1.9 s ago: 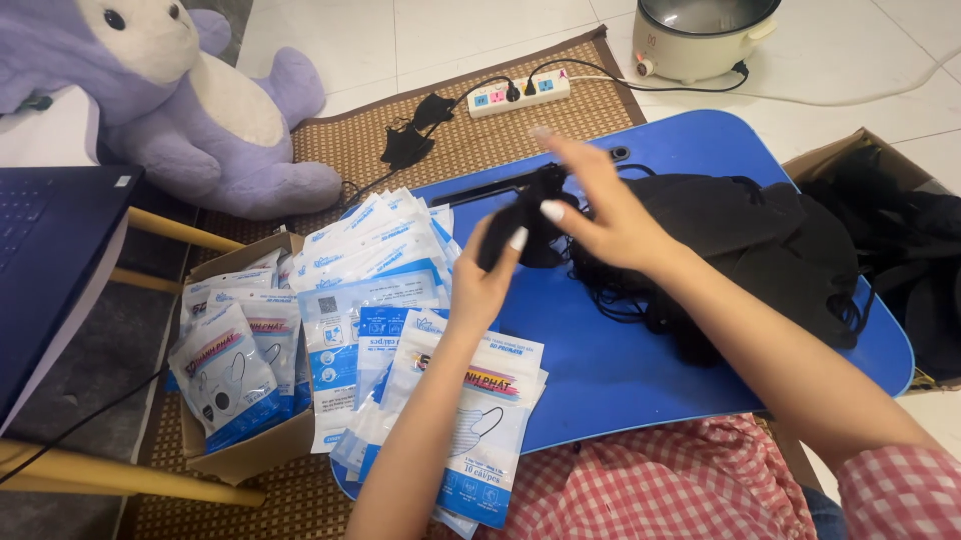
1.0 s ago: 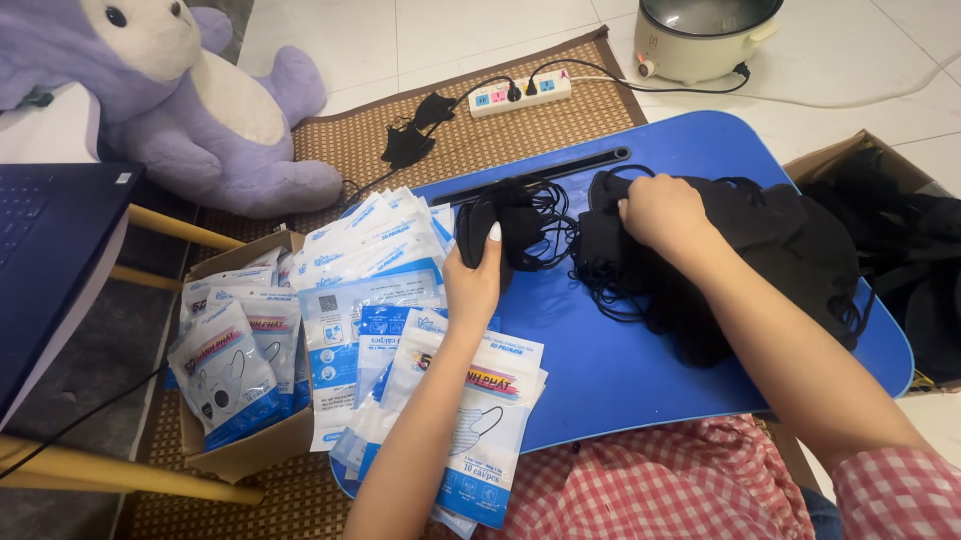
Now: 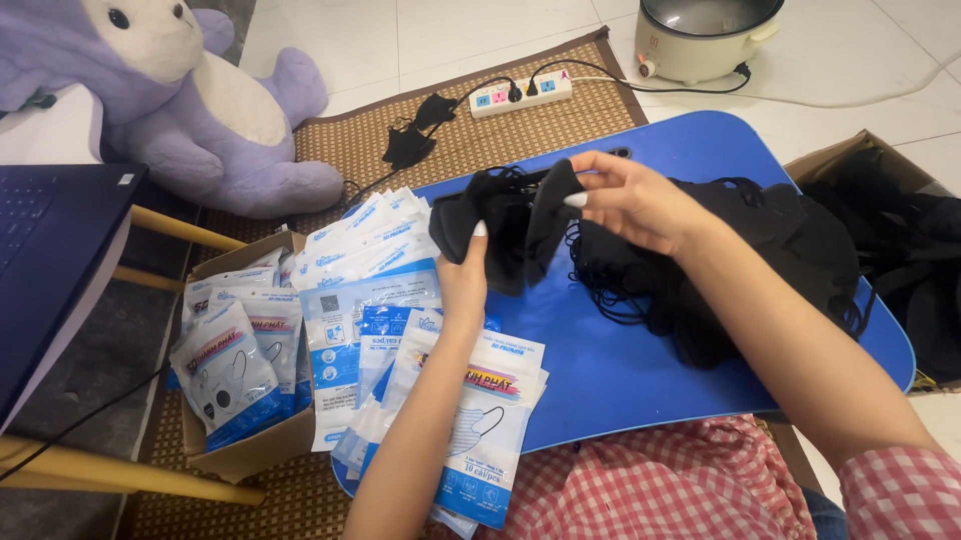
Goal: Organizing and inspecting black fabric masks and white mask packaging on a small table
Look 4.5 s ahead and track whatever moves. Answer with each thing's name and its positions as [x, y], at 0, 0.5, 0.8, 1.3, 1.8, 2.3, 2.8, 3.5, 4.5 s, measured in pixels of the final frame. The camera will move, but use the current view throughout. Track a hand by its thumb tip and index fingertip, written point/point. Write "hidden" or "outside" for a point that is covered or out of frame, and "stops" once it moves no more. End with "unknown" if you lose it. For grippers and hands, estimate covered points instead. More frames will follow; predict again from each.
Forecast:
stack of black fabric masks: [483, 225] [496, 222] [520, 233] [520, 243] [523, 240] [528, 240] [520, 245] [524, 237] [510, 229]
single black fabric mask: [550, 219] [552, 245] [526, 298] [539, 248] hidden hidden hidden hidden hidden
left hand: [484, 226]/[464, 235] [489, 229]/[489, 232] [522, 241]/[522, 246] [525, 239]/[526, 234] [539, 254]/[519, 223] [554, 260]/[525, 211] [545, 255]/[520, 214] [512, 233]/[526, 223] [519, 242]/[506, 209]
right hand: [571, 199]/[564, 171] [569, 212]/[559, 200] [532, 268]/[513, 264] [555, 225]/[528, 202] [536, 240]/[514, 194] [499, 284]/[502, 207] [502, 274]/[490, 212] [544, 223]/[527, 184] [536, 234]/[529, 185]

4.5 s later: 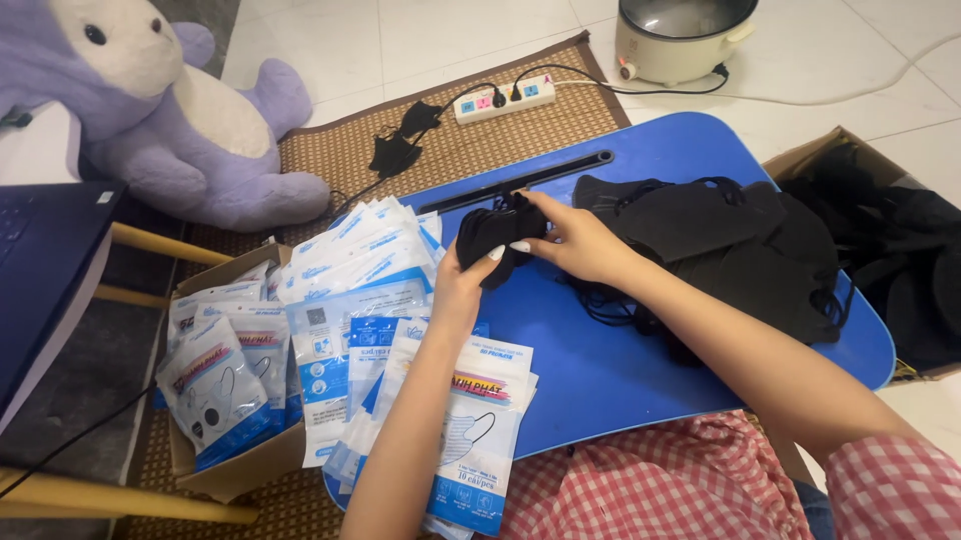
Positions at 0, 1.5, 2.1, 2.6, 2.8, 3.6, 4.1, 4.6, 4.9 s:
stack of black fabric masks: [495, 235] [460, 234] [471, 227] [476, 226] [473, 219] [473, 224] [451, 218] [456, 217] [482, 225]
left hand: [505, 248]/[491, 216] [459, 232]/[442, 235] [468, 233]/[455, 222] [475, 233]/[464, 219] [469, 230]/[460, 215] [453, 237]/[443, 217] [441, 225]/[431, 210] [454, 225]/[449, 207] [478, 230]/[474, 207]
right hand: [522, 240]/[512, 191] [579, 188]/[569, 171] [536, 207]/[522, 191] [553, 215]/[531, 192] [559, 209]/[529, 187] [495, 274]/[513, 231] [501, 269]/[487, 262] [502, 276]/[479, 218] [522, 227]/[530, 171]

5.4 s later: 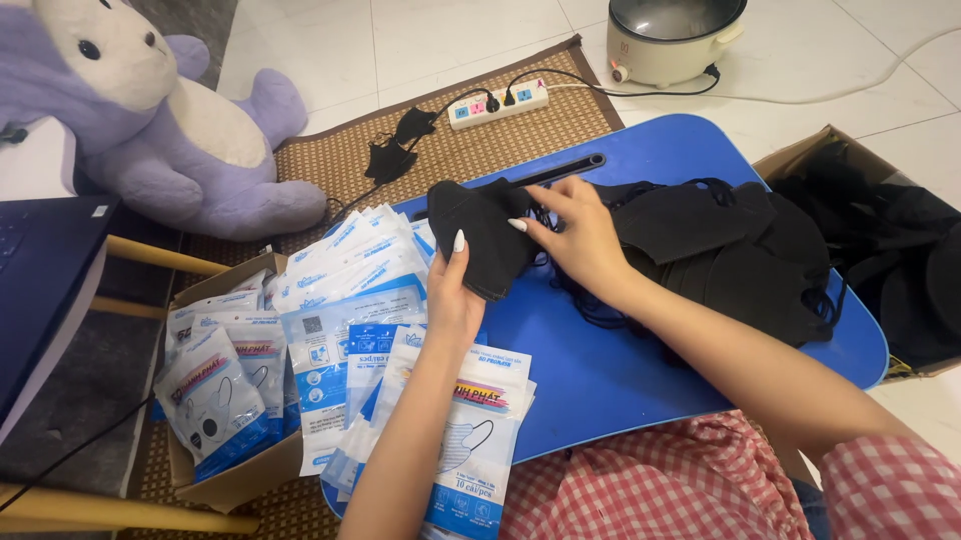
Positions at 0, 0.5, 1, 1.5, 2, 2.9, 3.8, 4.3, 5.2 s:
left hand: [460, 237]/[463, 215] [471, 239]/[474, 217] [485, 241]/[478, 206] [454, 236]/[461, 207] [463, 235]/[467, 205] [451, 231]/[470, 206] stops
right hand: [522, 223]/[529, 193] [519, 240]/[498, 225] [491, 272]/[493, 218] [522, 226]/[510, 178] [497, 255]/[503, 185] [497, 255]/[499, 185] [500, 252]/[498, 186] [511, 246]/[497, 191] [520, 242]/[501, 188]

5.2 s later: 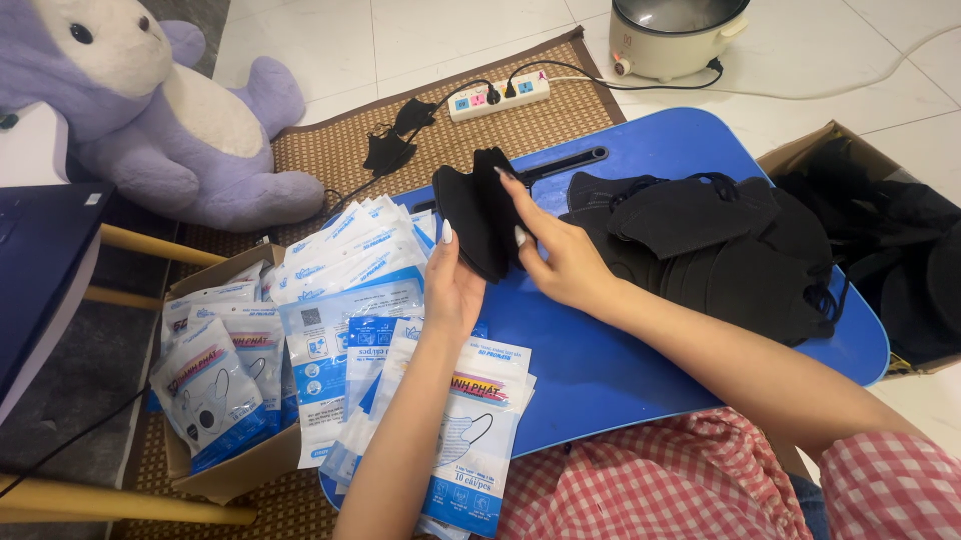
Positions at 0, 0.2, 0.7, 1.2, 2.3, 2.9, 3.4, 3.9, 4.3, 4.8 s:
stack of black fabric masks: [479, 213] [480, 213] [485, 212] [483, 211] [495, 210] [481, 211] [473, 212] [498, 233] stops
left hand: [447, 226]/[470, 202] [446, 225]/[471, 203] [448, 226]/[474, 207] [449, 230]/[475, 210] [471, 231]/[472, 200] [473, 230]/[468, 192] [454, 225]/[452, 205] [479, 265]/[465, 222] [472, 261]/[470, 235] [473, 259]/[463, 213]
right hand: [522, 236]/[504, 180] [524, 233]/[496, 182] [492, 264]/[499, 185] [524, 239]/[495, 188] [495, 262]/[489, 206] [498, 264]/[479, 204] [480, 256]/[496, 237] [539, 236]/[526, 203] [540, 234]/[530, 212] [545, 228]/[531, 212]

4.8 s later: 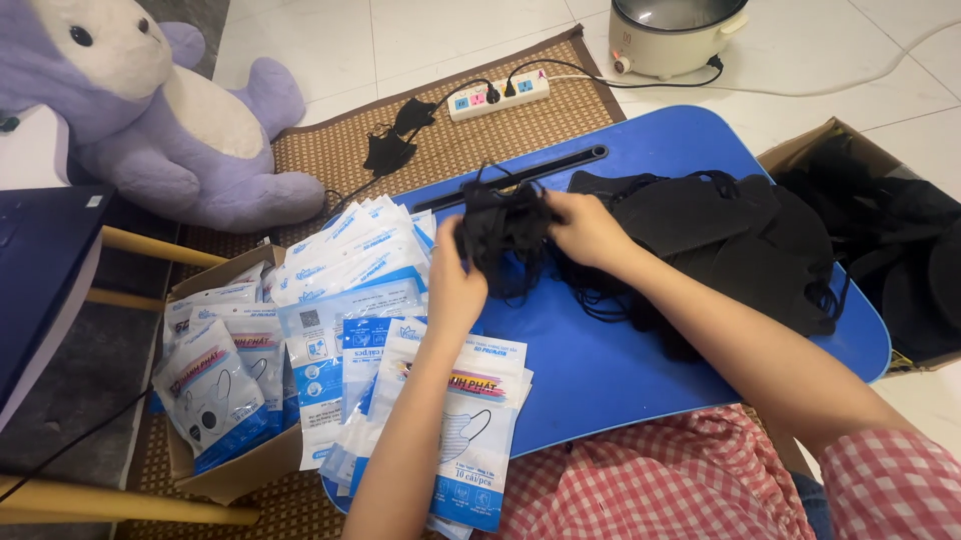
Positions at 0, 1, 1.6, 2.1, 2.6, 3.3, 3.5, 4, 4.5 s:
stack of black fabric masks: [503, 228] [460, 206] [498, 230] [500, 231] [493, 213] [505, 236] [509, 237] [503, 212] [472, 202]
left hand: [473, 258]/[463, 212] [462, 229]/[460, 221] [467, 258]/[461, 218] [463, 258]/[468, 230] [457, 243]/[451, 214] [463, 263]/[469, 230] [467, 252]/[475, 227] [480, 237]/[485, 228] [456, 236]/[454, 225]
right hand: [545, 227]/[531, 211] [518, 227]/[518, 209] [542, 222]/[534, 217] [543, 232]/[540, 212] [528, 224]/[527, 211] [547, 238]/[530, 201] [549, 233]/[542, 226] [523, 231]/[531, 171] [511, 277]/[484, 284]

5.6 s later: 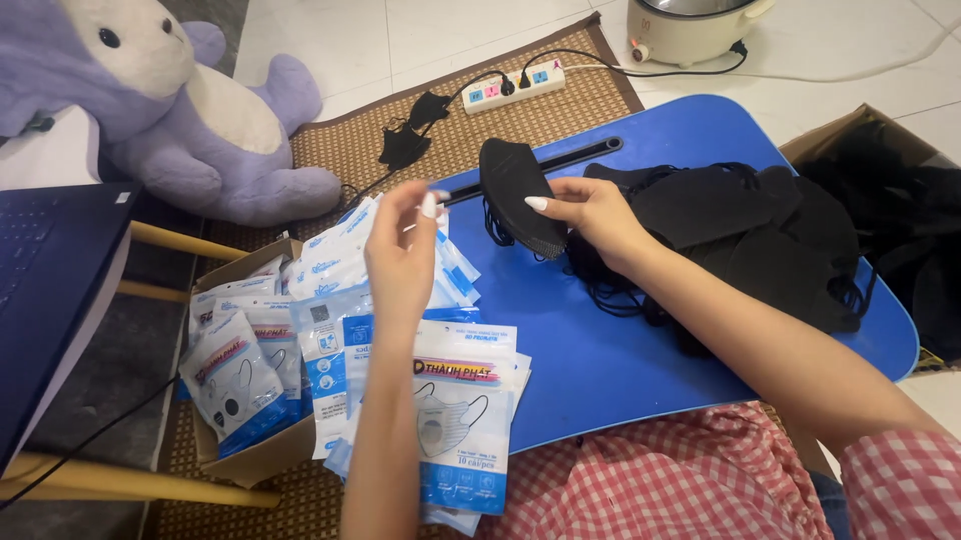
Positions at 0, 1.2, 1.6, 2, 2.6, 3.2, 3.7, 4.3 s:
stack of black fabric masks: [521, 198] [521, 196] [520, 194] [517, 195] [535, 136] hidden hidden [524, 175]
white and blue mask packaging bag: [447, 413] [412, 364] [408, 337] [379, 286] [446, 194] [474, 202] [448, 210] [439, 199]
left hand: [427, 207]/[428, 184] [502, 399]/[482, 290] [488, 392]/[469, 326] [456, 312]/[422, 264] [368, 206]/[369, 169] [529, 224]/[510, 191] [499, 244]/[481, 204] [455, 232]/[450, 200]
right hand: [527, 208]/[527, 193] [534, 201]/[531, 198] [533, 201]/[528, 194] [526, 206]/[524, 191] [551, 183]/[542, 163] [541, 180]/[532, 199] [518, 219]/[512, 230] [522, 218]/[514, 203]

